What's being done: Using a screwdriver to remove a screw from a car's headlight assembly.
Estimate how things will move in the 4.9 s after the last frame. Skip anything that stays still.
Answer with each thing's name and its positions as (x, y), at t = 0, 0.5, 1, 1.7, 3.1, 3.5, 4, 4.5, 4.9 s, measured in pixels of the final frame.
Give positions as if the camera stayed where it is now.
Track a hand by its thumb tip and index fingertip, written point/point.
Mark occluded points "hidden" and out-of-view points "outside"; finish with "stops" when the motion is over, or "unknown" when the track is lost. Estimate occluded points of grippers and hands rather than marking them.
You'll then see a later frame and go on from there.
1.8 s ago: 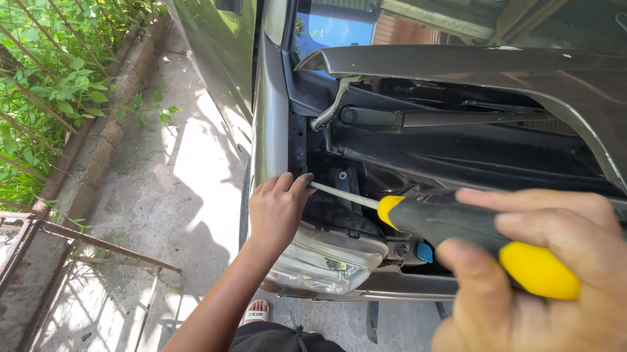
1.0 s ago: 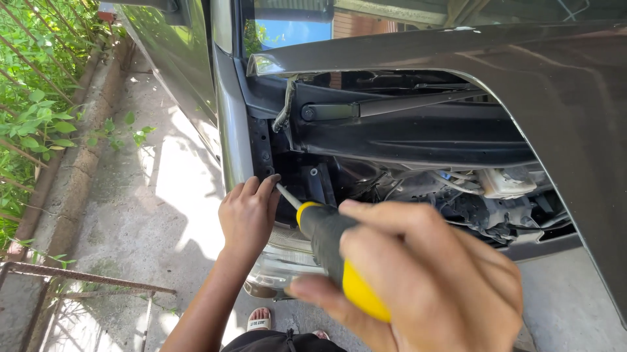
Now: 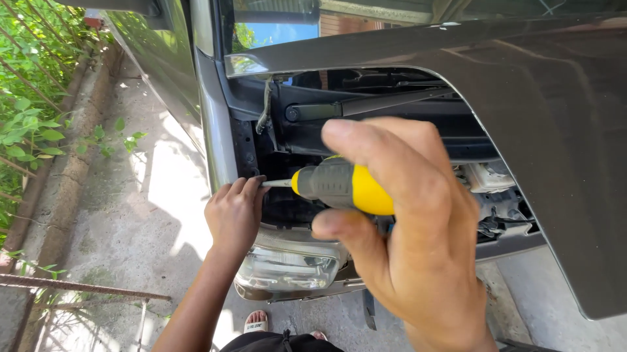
yellow and black screwdriver: (331, 183) (336, 201) (340, 190) (345, 204) (380, 217) (364, 248) (387, 245) (399, 233) (391, 219)
right hand: (317, 215)/(341, 137) (306, 220)/(373, 172) (356, 205)/(366, 201) (323, 218)/(351, 202) (385, 243)/(435, 201) (383, 295)/(367, 244) (447, 273)/(403, 241) (438, 266)/(448, 208) (418, 273)/(439, 212)

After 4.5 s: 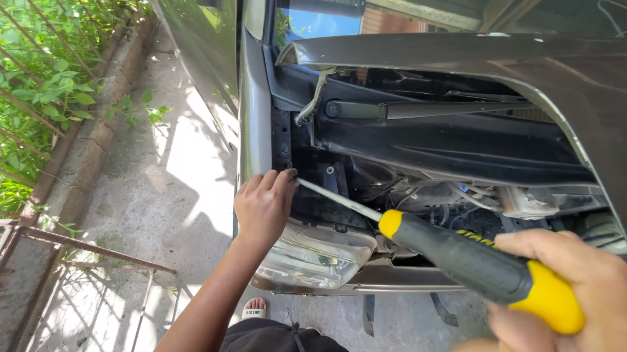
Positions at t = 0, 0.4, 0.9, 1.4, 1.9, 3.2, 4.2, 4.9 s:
yellow and black screwdriver: (446, 252) (437, 236) (436, 240) (395, 266) (408, 269) (403, 271) (404, 224) (400, 270)
right hand: (490, 294)/(505, 234) (463, 297)/(493, 236) (475, 281)/(495, 218) (443, 281)/(478, 256) (445, 330)/(453, 236) (431, 326)/(410, 327) (428, 279)/(450, 238) (427, 328)/(442, 302)

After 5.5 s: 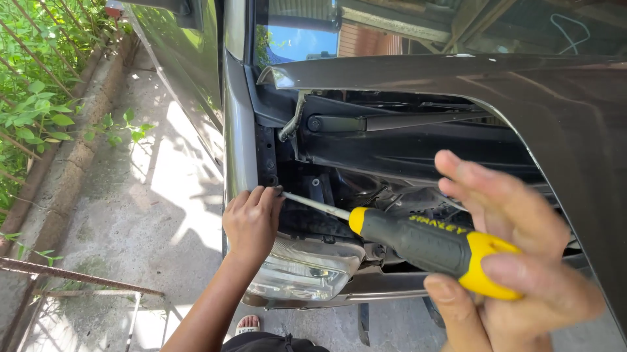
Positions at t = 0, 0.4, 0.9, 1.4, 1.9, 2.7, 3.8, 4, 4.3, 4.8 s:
yellow and black screwdriver: (404, 236) (400, 234) (401, 246) (402, 254) (396, 235) (378, 232) (346, 267) (317, 229) (324, 218) (361, 234)
right hand: (446, 274)/(482, 273) (419, 244)/(453, 238) (382, 271)/(447, 231) (435, 293)/(446, 281) (413, 276)/(449, 233) (381, 240)/(418, 226) outside (367, 336)/(389, 313) (388, 255)/(393, 258) (473, 307)/(430, 295)

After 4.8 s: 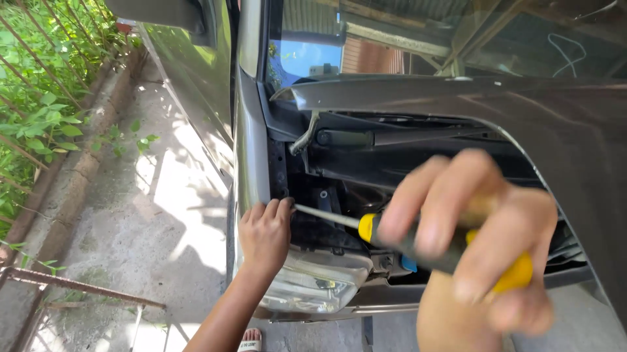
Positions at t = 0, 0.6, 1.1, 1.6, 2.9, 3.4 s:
yellow and black screwdriver: (402, 240) (384, 204) (408, 259) outside outside outside
left hand: (295, 203)/(290, 204) (298, 199)/(292, 190) (298, 202)/(293, 193) (302, 202)/(297, 200) (375, 312)/(376, 306) (362, 320)/(360, 320)
right hand: (509, 299)/(465, 292) (452, 225)/(446, 262) (504, 320)/(448, 305) outside (462, 348)/outside outside

